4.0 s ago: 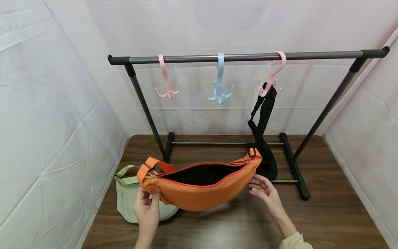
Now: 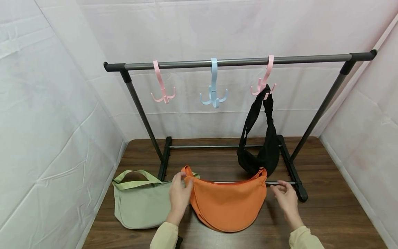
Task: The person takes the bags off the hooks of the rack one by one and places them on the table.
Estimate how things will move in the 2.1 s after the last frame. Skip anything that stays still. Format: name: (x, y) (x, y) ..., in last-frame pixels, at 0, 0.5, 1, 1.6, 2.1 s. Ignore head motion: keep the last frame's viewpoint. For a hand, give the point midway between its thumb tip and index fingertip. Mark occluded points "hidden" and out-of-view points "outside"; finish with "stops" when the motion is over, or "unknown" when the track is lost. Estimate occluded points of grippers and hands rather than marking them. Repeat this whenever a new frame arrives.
left hand: (187, 173) (207, 143) (236, 116) (268, 81) (265, 63)
right hand: (267, 179) (274, 155) (271, 143) (269, 137) (267, 132)

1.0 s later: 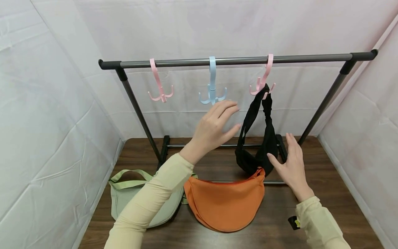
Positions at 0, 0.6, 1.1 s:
left hand: (234, 116) (267, 81) (264, 62)
right hand: (270, 143) (268, 137) (266, 132)

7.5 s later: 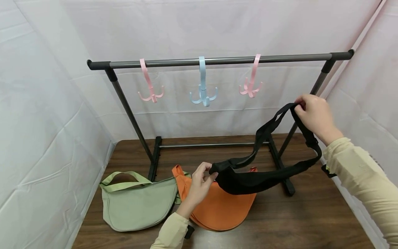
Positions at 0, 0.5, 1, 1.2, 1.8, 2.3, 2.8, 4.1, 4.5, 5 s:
black crescent bag: (255, 181) (250, 175) (244, 168) (241, 166) (236, 158) (232, 156) (236, 161) (300, 199) (310, 210) (302, 207)
left hand: (213, 170) (209, 167) (204, 162) (200, 160) (190, 154) (187, 152) (190, 155) (251, 180) (261, 187) (258, 189)
right hand: (289, 105) (277, 122) (286, 127) (297, 133) (270, 150) (257, 148) (259, 156) unknown

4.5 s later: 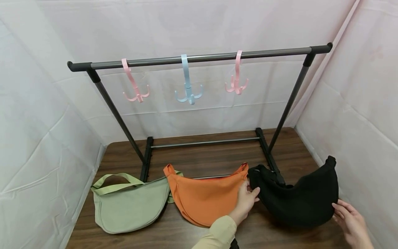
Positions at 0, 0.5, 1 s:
black crescent bag: (298, 202) (292, 200) (289, 198)
right hand: (322, 197) (312, 191) (309, 191)

